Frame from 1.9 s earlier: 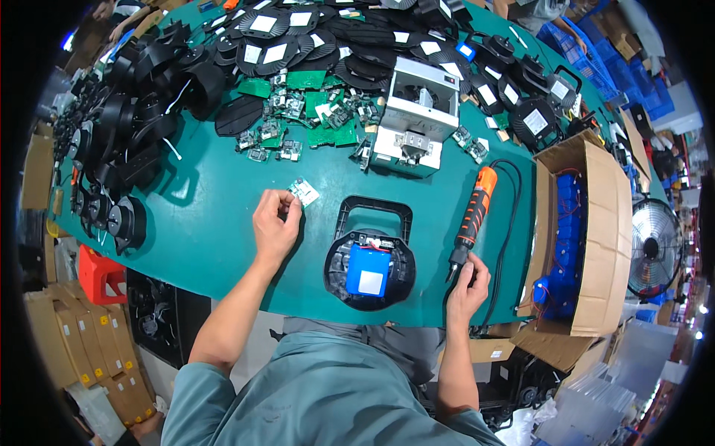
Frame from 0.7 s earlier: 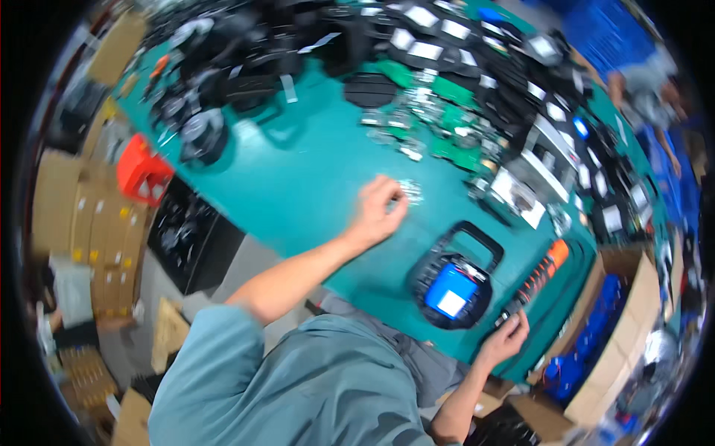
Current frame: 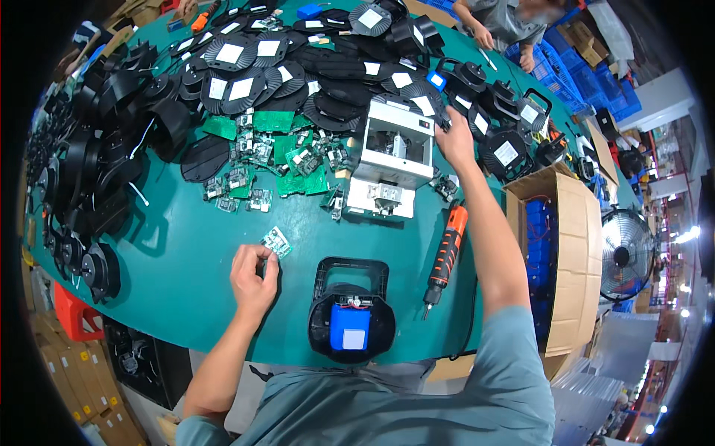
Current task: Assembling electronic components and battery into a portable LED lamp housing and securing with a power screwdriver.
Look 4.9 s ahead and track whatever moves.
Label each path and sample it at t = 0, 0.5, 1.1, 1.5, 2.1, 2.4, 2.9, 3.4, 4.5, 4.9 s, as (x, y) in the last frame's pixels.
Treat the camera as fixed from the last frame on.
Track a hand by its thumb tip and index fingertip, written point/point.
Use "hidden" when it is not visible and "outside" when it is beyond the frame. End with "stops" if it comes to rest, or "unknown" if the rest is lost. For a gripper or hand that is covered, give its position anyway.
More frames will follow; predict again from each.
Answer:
black ribbed cover with white label: (448, 122) (472, 115) (392, 383) (363, 363) (350, 324) (351, 325) (352, 322) (354, 321) (346, 318) (349, 315)
left hand: (272, 257)/(267, 258) (272, 252)/(267, 252) (378, 383)/(374, 359) (352, 366)/(351, 351) (347, 330)/(323, 285) (347, 333)/(324, 288) (357, 327)/(335, 282) (359, 327)/(337, 279) (350, 325)/(332, 279) (350, 321)/(330, 276)
right hand: (427, 124)/(450, 108) (486, 126)/(484, 133) (421, 365)/(423, 347) (368, 389)/(383, 338) (363, 362)/(358, 305) (363, 364)/(359, 307) (366, 360)/(356, 303) (363, 327)/(367, 278) (361, 315)/(377, 276) (364, 311)/(377, 271)

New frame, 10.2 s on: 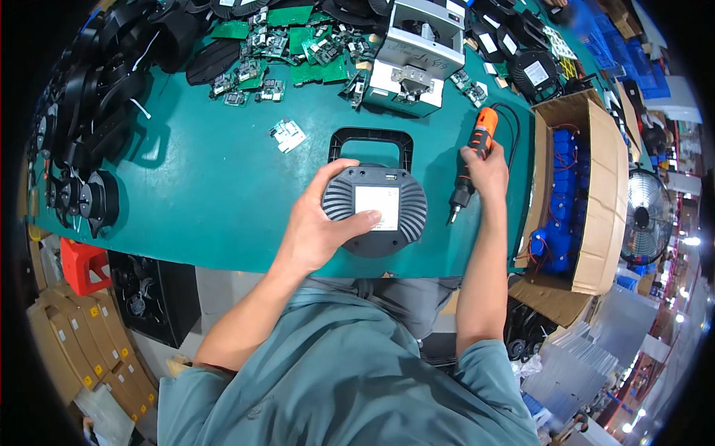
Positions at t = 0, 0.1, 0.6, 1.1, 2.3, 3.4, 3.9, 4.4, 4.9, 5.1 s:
orange and black power screwdriver: (474, 158) (487, 159) (518, 76) (478, 42) (552, 192) (476, 306) (540, 213) (489, 56) (461, 50) (480, 52)
right hand: (467, 147)/(488, 142) (482, 145)/(490, 140) (508, 42)/(530, 27) (452, 20)/(468, 2) (610, 158)/(594, 98) (448, 335)/(481, 271) (585, 240)/(601, 161) (465, 26)/(489, 12) (405, 36)/(433, 12) (446, 17)/(477, 10)

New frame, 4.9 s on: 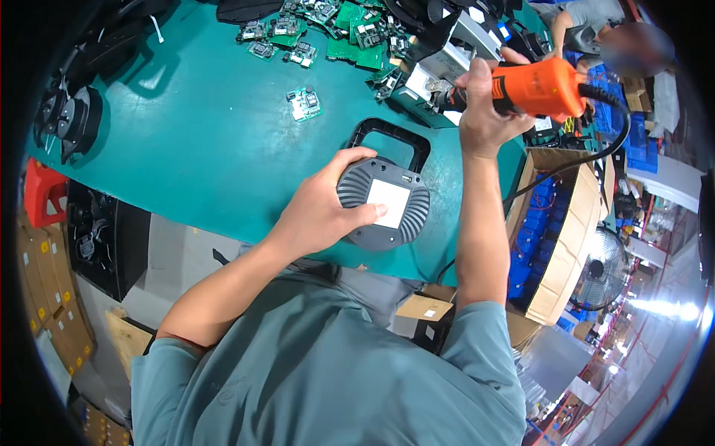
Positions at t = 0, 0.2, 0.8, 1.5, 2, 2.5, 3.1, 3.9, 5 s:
orange and black power screwdriver: (511, 91) (520, 97) (523, 276) (453, 309) (437, 310) (459, 314) (494, 131) (535, 105) (526, 85)
right hand: (469, 59)/(501, 49) (508, 58)/(532, 62) (591, 287)/(598, 218) (487, 355)/(536, 274) (392, 366)/(472, 308) (434, 385)/(487, 352) (465, 90)/(473, 38) (532, 72)/(549, 67) (519, 56)/(528, 52)

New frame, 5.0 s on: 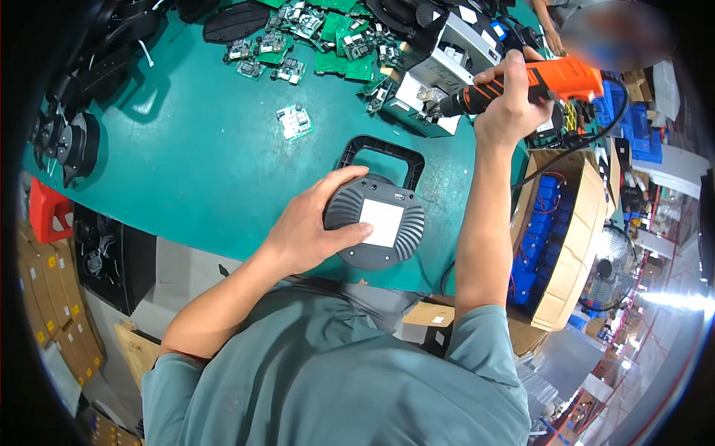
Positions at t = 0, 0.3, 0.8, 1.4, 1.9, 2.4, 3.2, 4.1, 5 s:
orange and black power screwdriver: (521, 88) (539, 104) (509, 215) (473, 214) (523, 245) (511, 246) (485, 256) (488, 260) (529, 185)
left hand: (369, 232)/(363, 172) (367, 229)/(363, 171) (372, 224)/(366, 173) (374, 229)/(363, 173) (369, 227)/(362, 173) (327, 51)/(316, 38) (273, 122)/(265, 99) (285, 135)/(280, 103) (290, 129)/(278, 95)
right hand: (512, 58)/(522, 52) (551, 71)/(552, 67) (513, 176)/(548, 106) (431, 195)/(497, 113) (483, 271)/(544, 162) (515, 229)/(528, 220) (478, 237)/(498, 230) (482, 241)/(500, 233) (528, 159)/(541, 146)

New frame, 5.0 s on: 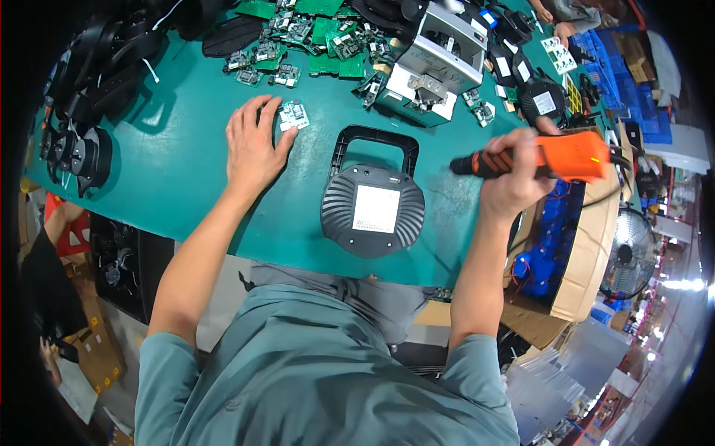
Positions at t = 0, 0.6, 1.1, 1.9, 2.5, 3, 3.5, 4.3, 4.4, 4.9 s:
black lamp housing with handle: (373, 194) (373, 194) (373, 194) (373, 194) (373, 194) (373, 194) (373, 194) (404, 203) (417, 197) (577, 65)
black ribbed cover with white label: (374, 210) (374, 210) (376, 211) (379, 210) (380, 209) (382, 209) (375, 208) (413, 244) (424, 235) (582, 75)
orange and black power screwdriver: (530, 159) (514, 74) (505, 68) (507, 52) (536, 190) (518, 199) (570, 223) (464, 187) stops
left hand: (291, 130)/(277, 99) (285, 149)/(267, 112) (370, 219)/(343, 154) (369, 210)/(351, 162) (370, 212)/(354, 163) (371, 211)/(356, 164) (364, 206)/(350, 163) (388, 233)/(381, 165) (397, 232)/(394, 166) (281, 172)/(282, 155)
right hand: (523, 131)/(537, 119) (495, 41)/(514, 31) (483, 40)/(493, 20) (495, 13)/(498, 13) (553, 164)/(568, 114) (518, 213)/(547, 131) (601, 223)/(606, 179) (417, 248)/(440, 194) (434, 237)/(461, 192) (576, 71)/(592, 63)

